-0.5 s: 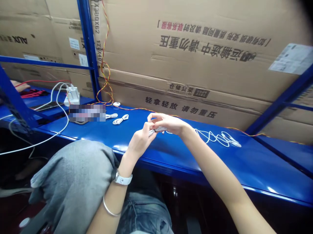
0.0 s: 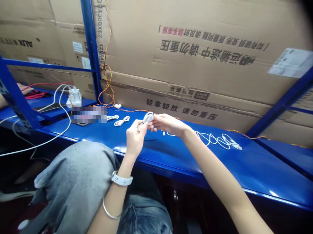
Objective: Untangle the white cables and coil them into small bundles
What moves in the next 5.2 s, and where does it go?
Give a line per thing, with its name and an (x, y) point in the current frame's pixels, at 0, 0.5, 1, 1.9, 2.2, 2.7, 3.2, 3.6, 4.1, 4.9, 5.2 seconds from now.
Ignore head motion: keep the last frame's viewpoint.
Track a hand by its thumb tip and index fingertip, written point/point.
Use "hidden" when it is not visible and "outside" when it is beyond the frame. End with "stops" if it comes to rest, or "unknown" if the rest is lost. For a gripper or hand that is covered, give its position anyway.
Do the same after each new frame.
coiled white cable: (147, 120) (141, 121) (142, 121) (145, 126) (143, 114) (123, 120) (127, 124) stops
loose white cable: (204, 138) (204, 138) (204, 138) (204, 138) (204, 138) (175, 132) (183, 125) (191, 121) (186, 124) (174, 119) (171, 118)
left hand: (148, 122)/(147, 126) (141, 120)/(146, 122) (140, 121)/(143, 120) (146, 122)/(157, 119) (145, 114)/(147, 118) (126, 122)/(125, 120) (155, 121)/(157, 119) (173, 131)/(175, 128) (159, 124)/(159, 119) unknown
right hand: (152, 118)/(148, 125) (143, 124)/(147, 122) (146, 122)/(147, 121) (149, 126)/(149, 124) (154, 118)/(153, 112) (170, 134)/(169, 133) (182, 110)/(183, 111) (196, 100)/(198, 102) (191, 117)/(191, 117) (177, 126)/(177, 128) (176, 119)/(173, 126)

